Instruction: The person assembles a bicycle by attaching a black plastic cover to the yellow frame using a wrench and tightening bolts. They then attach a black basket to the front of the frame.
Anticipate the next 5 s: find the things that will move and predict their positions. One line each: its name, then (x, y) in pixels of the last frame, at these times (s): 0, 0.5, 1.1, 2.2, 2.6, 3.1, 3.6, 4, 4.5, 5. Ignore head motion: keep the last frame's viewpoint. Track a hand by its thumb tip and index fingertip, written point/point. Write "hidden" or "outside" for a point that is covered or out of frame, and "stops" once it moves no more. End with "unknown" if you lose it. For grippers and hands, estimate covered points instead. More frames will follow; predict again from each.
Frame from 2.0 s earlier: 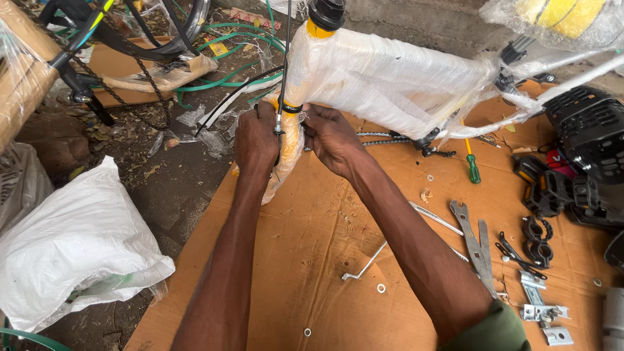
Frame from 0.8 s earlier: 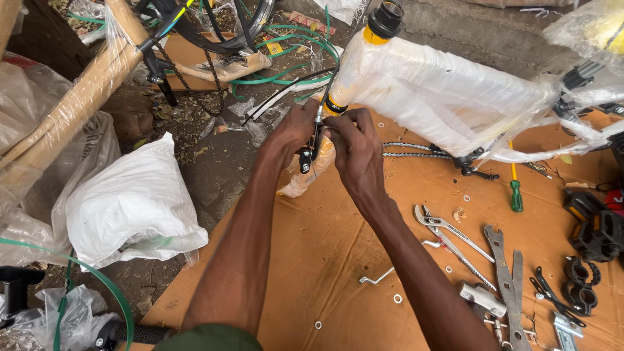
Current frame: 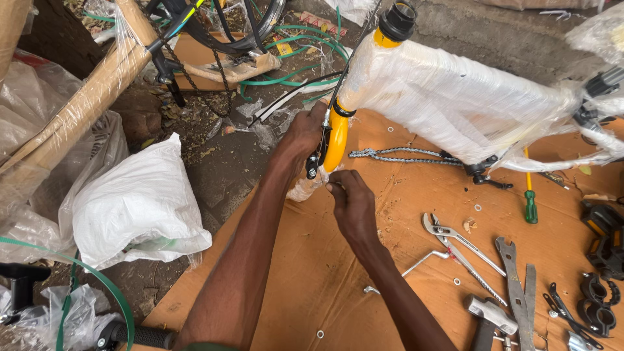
black brake caliper with cable: (318, 151) (323, 155) (242, 216) (280, 264) (278, 263) (282, 254) (281, 265) (279, 253) (259, 230) (251, 240)
black bent metal bracket: (563, 307) (563, 307) (563, 307) (563, 307) (563, 307) (563, 307) (563, 307) (563, 307) (552, 290) (419, 206)
scrap of clear plastic wrap: (330, 183) hidden hidden outside stops
small metal nut: hidden hidden hidden hidden (300, 248) (301, 246) (302, 245) (331, 261) (367, 282) (367, 282)
left hand: (322, 102)/(327, 129) (333, 112)/(331, 126) (247, 179)/(254, 185) (292, 235)/(293, 250) (291, 236)/(290, 248) (290, 227)/(291, 238) (297, 236)/(299, 243) (281, 222)/(285, 227) (256, 195)/(261, 202) (253, 206)/(259, 213)
right hand: (332, 185)/(332, 179) (367, 251)/(371, 255) (350, 252)/(354, 243) (300, 247)/(302, 241) (304, 251)/(308, 252) (350, 247)/(352, 238) (304, 259)/(307, 263) (354, 251)/(356, 229) (537, 295)/(545, 304) (456, 252)/(430, 233)

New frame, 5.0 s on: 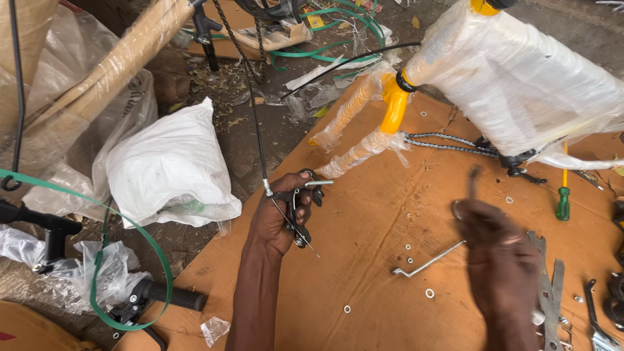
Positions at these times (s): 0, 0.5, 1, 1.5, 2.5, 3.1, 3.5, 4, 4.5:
black brake caliper with cable: (296, 208) (296, 213) (315, 210) (332, 212) (324, 215) (336, 211) (342, 210) (347, 140) (343, 123)
black bent metal bracket: (473, 185) (402, 179) (387, 160) (340, 166) (326, 151) (311, 150) (298, 139) (328, 102) (344, 67)
left hand: (301, 174)/(305, 182) (308, 179)/(312, 192) (327, 180)/(326, 190) (336, 183)/(344, 201) (319, 176)/(341, 195) (329, 178)/(341, 185) (334, 181)/(337, 174) (340, 109)/(351, 109) (346, 84)/(358, 94)
right hand: (507, 234)/(479, 214) (374, 185)/(368, 179) (366, 168)/(358, 169) (345, 173)/(362, 193) (343, 172)/(348, 185) (327, 171)/(333, 164) (318, 156)/(331, 118) outside outside

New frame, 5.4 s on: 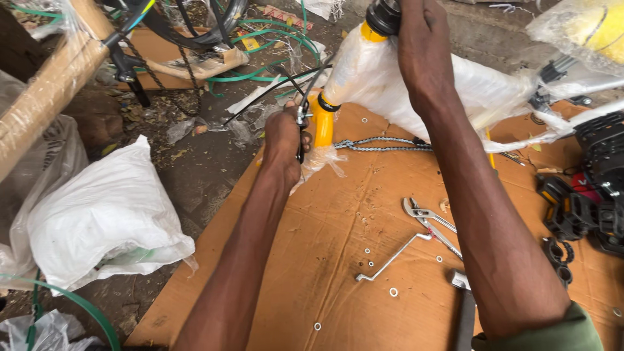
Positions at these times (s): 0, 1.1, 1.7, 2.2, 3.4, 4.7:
black bent metal bracket: (293, 84) (299, 88) (292, 102) (282, 109) hidden (293, 105)
left hand: (290, 101)/(301, 112) (297, 101)/(308, 113) (316, 88)/(337, 98) (303, 83)/(324, 100) (309, 90)/(330, 107) (304, 73)/(326, 89)
right hand: outside/(409, 21) outside/(394, 15) (386, 9)/(383, 27) (390, 14)/outside outside outside

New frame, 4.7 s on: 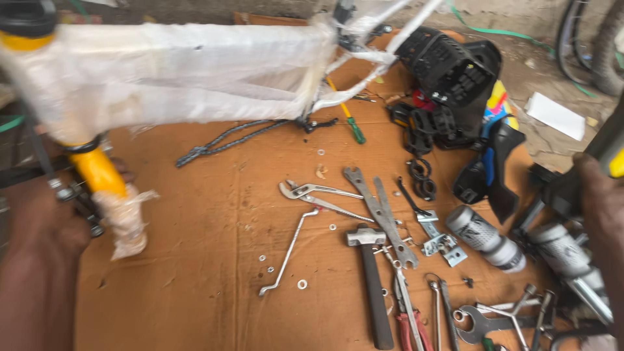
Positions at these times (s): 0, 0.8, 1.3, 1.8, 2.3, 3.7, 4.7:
black brake caliper with cable: (78, 200) (65, 197) (66, 181) (56, 201) (69, 206) (66, 200) (60, 212)
black bent metal bracket: (21, 175) (27, 167) (30, 161) (35, 176) (37, 164) (49, 167) (31, 213)
short black and yellow fender: (605, 161) (432, 181) (170, 190) (133, 187) (82, 185) (26, 204) outside
long black fender with yellow marks: (556, 200) (352, 190) stops
left hand: (7, 128)/(70, 133) (10, 146)/(71, 152) (20, 167)/(62, 198) (6, 177)/(1, 205) (22, 177)/(66, 181) (8, 197)/(65, 181) (13, 201)/(50, 184)
right hand: (578, 164)/(584, 175) (392, 217)/(403, 191) (268, 201)/(250, 155) (235, 194)/(214, 153) (200, 181)/(179, 142) (180, 151)/(167, 154) (172, 166)/(152, 172)

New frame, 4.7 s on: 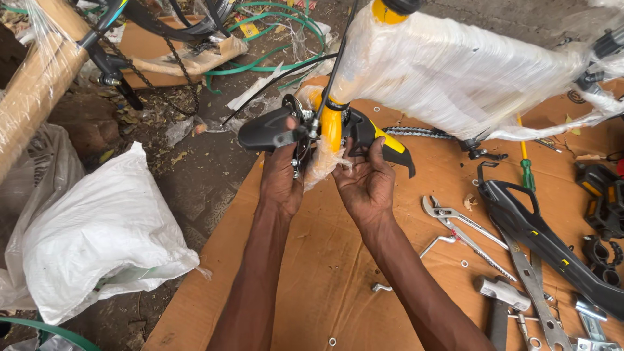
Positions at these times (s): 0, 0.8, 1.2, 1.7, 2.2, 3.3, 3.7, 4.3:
black brake caliper with cable: (304, 144) (312, 151) (315, 147) stops
black bent metal bracket: (289, 137) (301, 118) (302, 104) (301, 101) stops
short black and yellow fender: (330, 132) (332, 128) (334, 129) (330, 128) (320, 129) (318, 129) (316, 129) (324, 132)
left hand: (291, 124)/(303, 121) (302, 127)/(322, 123) (300, 114)/(330, 119) (299, 117)/(316, 114) (301, 118)/(298, 109) (300, 118)/(295, 112) (300, 117)/(300, 111) (306, 120)/(312, 110)
right hand: (384, 142)/(366, 141) (385, 133)/(359, 125) (380, 135)/(359, 129) (384, 143)/(374, 157) (347, 114)/(344, 109) (352, 102)/(346, 103) (349, 122)/(346, 126) (379, 325)/(370, 321)

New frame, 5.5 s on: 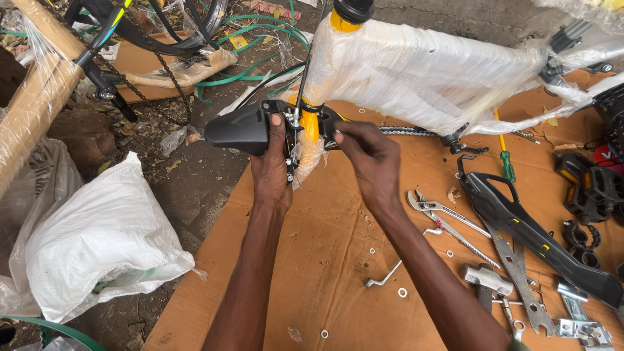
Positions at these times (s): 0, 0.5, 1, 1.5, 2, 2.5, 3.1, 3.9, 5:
small metal nut: (337, 132) (320, 111) hidden hidden hidden hidden hidden hidden hidden
right hand: (336, 140)/(336, 127) (321, 115)/(319, 110) (319, 110)/(316, 111) (325, 107)/(319, 104) (327, 100)/(319, 103) (325, 105)/(321, 103) (324, 106)/(319, 104) (323, 107)/(321, 107) (243, 87)/(240, 68)

